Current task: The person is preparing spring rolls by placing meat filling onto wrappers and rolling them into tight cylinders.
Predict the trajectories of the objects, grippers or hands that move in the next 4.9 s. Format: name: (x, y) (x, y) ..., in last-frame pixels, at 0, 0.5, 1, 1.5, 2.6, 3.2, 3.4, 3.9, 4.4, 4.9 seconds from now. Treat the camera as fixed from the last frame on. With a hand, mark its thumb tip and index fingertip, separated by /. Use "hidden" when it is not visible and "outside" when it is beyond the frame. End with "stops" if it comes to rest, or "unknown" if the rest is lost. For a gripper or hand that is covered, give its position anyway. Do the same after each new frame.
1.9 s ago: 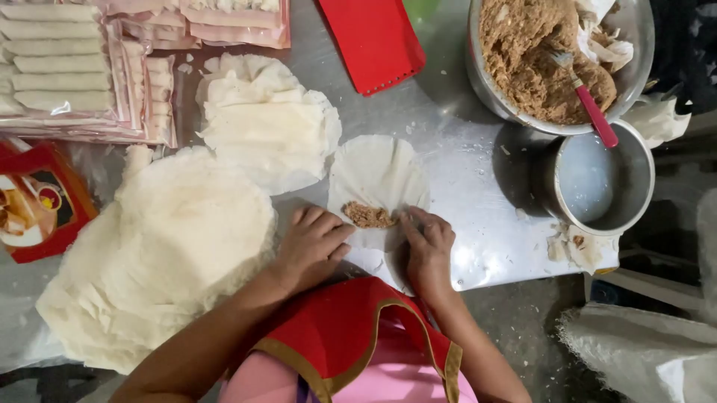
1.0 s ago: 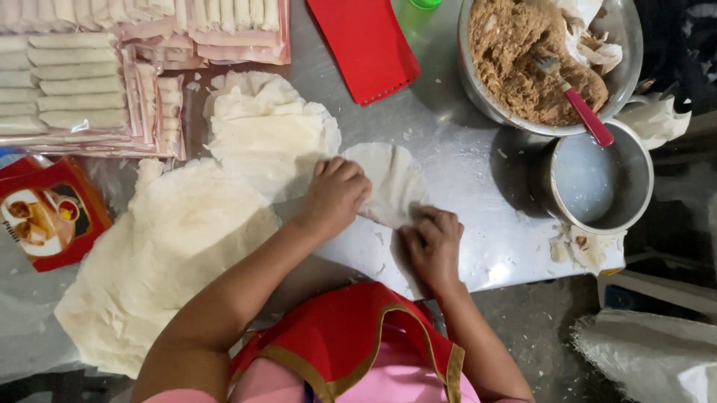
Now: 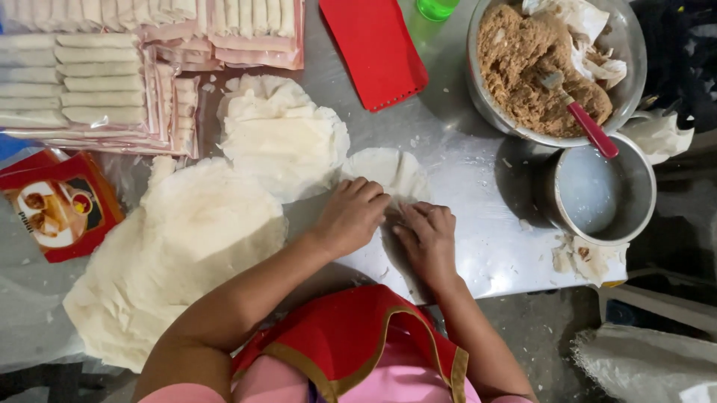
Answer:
round wrapper with filling (spring roll): (388, 188) (385, 204) (385, 211) (392, 220) (382, 227) (384, 227) (380, 225) (387, 214) (386, 211) (385, 208)
left hand: (383, 215)/(387, 206) (350, 218)/(352, 223) (390, 249)/(398, 243) (383, 231)/(394, 218) (356, 269)/(357, 274) (356, 269)/(355, 274) (361, 268)/(358, 272) (382, 242)/(382, 244) (389, 248)/(392, 244) (388, 242)/(390, 242)
right hand: (396, 226)/(402, 209) (412, 235)/(414, 238) (406, 241)/(415, 244) (429, 241)/(422, 233) (385, 265)/(391, 246) (427, 252)/(432, 252) (536, 169)/(525, 156) (510, 187)/(496, 182) (401, 240)/(410, 238) (400, 243)/(403, 235)

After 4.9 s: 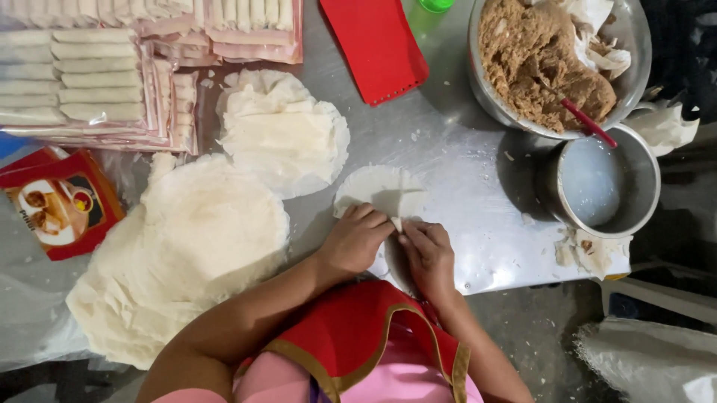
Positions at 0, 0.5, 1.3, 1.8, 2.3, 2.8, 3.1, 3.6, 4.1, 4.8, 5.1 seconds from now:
round wrapper with filling (spring roll): (384, 199) (387, 198) (389, 202) (379, 202) (389, 200) (390, 197) (389, 196) (390, 195) (393, 187) (393, 171) (390, 181)
left hand: (388, 234)/(390, 234) (370, 224)/(381, 220) (372, 230)/(383, 224) (368, 240)/(382, 206) (376, 207)/(373, 209) (382, 209)/(385, 202) (382, 189)/(380, 189) (386, 198)/(386, 193) (385, 163)/(378, 170) (372, 124)/(389, 106) (374, 111)/(382, 99)
right hand: (400, 235)/(402, 226) (383, 239)/(381, 231) (469, 223)/(489, 189) (383, 199)/(388, 170) (391, 222)/(402, 210) (390, 218)/(395, 209) (398, 198)/(404, 197) (390, 206)/(396, 196) (408, 176)/(408, 178) (403, 182)/(407, 169) (403, 188)/(405, 183)

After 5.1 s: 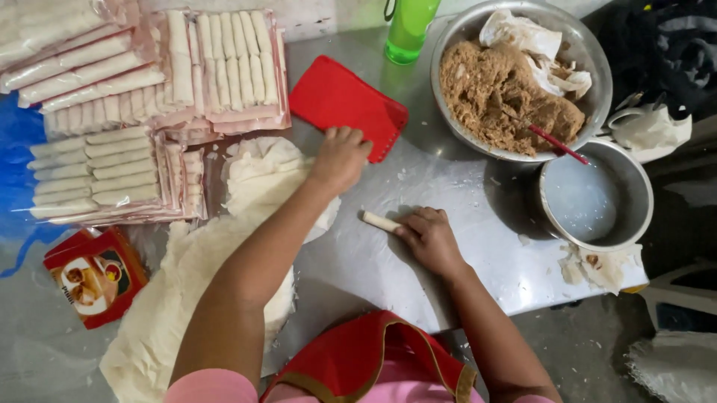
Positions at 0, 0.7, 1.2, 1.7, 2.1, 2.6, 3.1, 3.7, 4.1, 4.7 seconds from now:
round wrapper with filling (spring roll): (382, 223) (317, 149) (317, 142) stops
round wrapper with filling (spring roll): hidden hidden hidden hidden (347, 233) (451, 211) (418, 203) (407, 216) (406, 216) (404, 221)
small stack of wrappers: (269, 179) (269, 188) (271, 212) (302, 258) (322, 252) (353, 242) (347, 240) (237, 204) (233, 211) (233, 211)
fork with red handle: (543, 134) (543, 134) (543, 134) (543, 134) (543, 134) (543, 134) (543, 134) (543, 134) (533, 124) (560, 136)
red rectangular tray: (348, 107) (348, 127) stops
left hand: (363, 159)/(369, 148) (305, 219)/(302, 200) (294, 214)/(299, 214) (297, 217)/(301, 215) (329, 237)/(299, 181) (344, 243)/(336, 224) (349, 242)/(352, 227) (235, 205)/(224, 175) (385, 271)/(387, 262) (376, 257)/(368, 231)
right hand: (396, 228)/(397, 223) (330, 152)/(329, 142) (324, 240)/(318, 174) (344, 226)/(345, 203) (363, 213)/(366, 209) (486, 198)/(475, 206) (479, 193)/(472, 191) (577, 147)/(589, 131) (544, 137)/(550, 127) (577, 149)/(567, 141)

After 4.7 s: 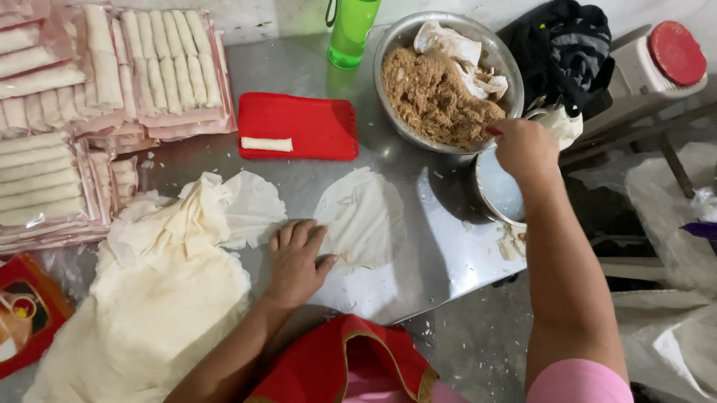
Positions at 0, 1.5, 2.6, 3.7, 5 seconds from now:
fork with red handle: (488, 130) (410, 220) (466, 120) stops
left hand: (336, 255)/(325, 230) (344, 264)/(341, 267) (334, 240)/(338, 241) (330, 255)/(334, 251) (348, 264)/(358, 252)
right hand: (502, 141)/(494, 134) (431, 235)/(421, 226) (379, 248)/(384, 251) (358, 262)/(357, 254) (371, 223)/(375, 195)

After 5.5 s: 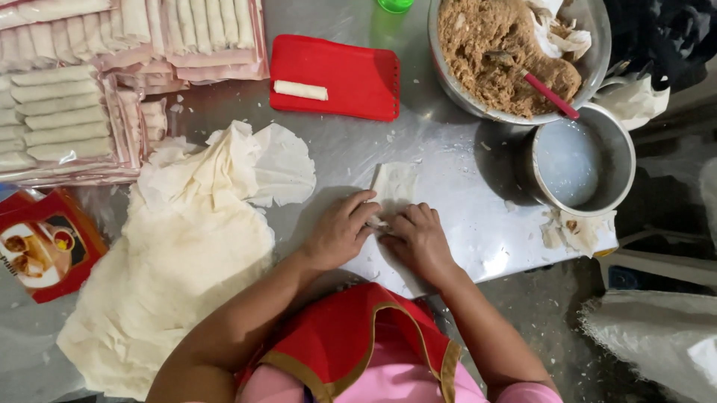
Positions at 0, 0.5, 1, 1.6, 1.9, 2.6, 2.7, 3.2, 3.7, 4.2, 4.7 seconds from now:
round wrapper with filling (spring roll): (392, 198) (395, 192) (396, 191) (399, 186) (400, 192) (416, 173) (416, 167) (380, 165) (300, 71) (295, 89) (298, 91)
thin round white wrapper: (280, 166) (280, 166) (280, 166) (280, 166) (280, 166) (280, 166) (280, 166) (280, 166) (280, 166) (280, 166) (310, 177)
left hand: (371, 228)/(381, 206) (386, 211)/(386, 206) (385, 190)/(384, 192) (393, 196)/(393, 194) (393, 186)/(390, 191) (404, 199)/(412, 175) (405, 187)/(414, 160) (293, 127)/(282, 91) (296, 135)/(269, 85) (295, 132)/(277, 93) (300, 172)/(301, 178)
right hand: (384, 238)/(390, 226) (387, 223)/(396, 205) (405, 198)/(410, 197) (397, 201)/(403, 194) (405, 190)/(407, 190) (435, 174)/(415, 174) (431, 174)/(418, 166) (395, 174)/(396, 164) (320, 74)/(314, 64) (323, 91)/(318, 59) (338, 206)/(344, 136)

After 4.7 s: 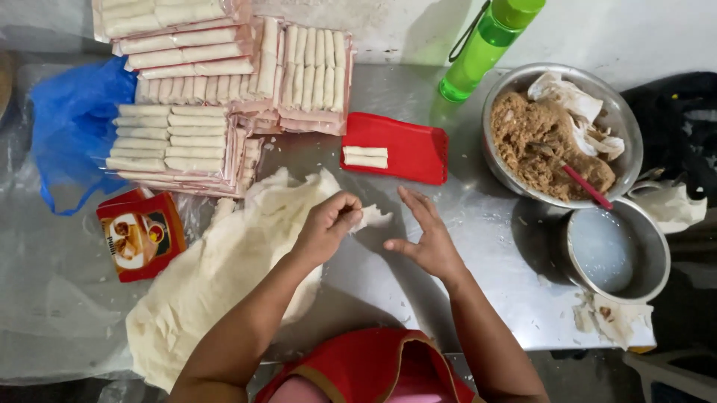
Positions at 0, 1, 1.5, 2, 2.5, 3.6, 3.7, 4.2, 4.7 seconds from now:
thin round white wrapper: (367, 217) (416, 247) stops
fork with red handle: (572, 175) (572, 175) (568, 168) (588, 172) (501, 248) (458, 278) (456, 280) (455, 292) (454, 290)
left hand: (360, 211)/(359, 217) (407, 305)/(417, 284) (383, 290)/(402, 290) (384, 288)/(400, 292) (399, 288)/(404, 291) (397, 285)/(396, 294) stops
right hand: (385, 246)/(400, 189) (525, 232)/(536, 218) (585, 177)/(582, 169) (605, 188)/(582, 172) (522, 261)/(508, 241) (468, 291)/(458, 276) (471, 293)/(461, 277) (471, 305)/(461, 290) (468, 298)/(458, 289)

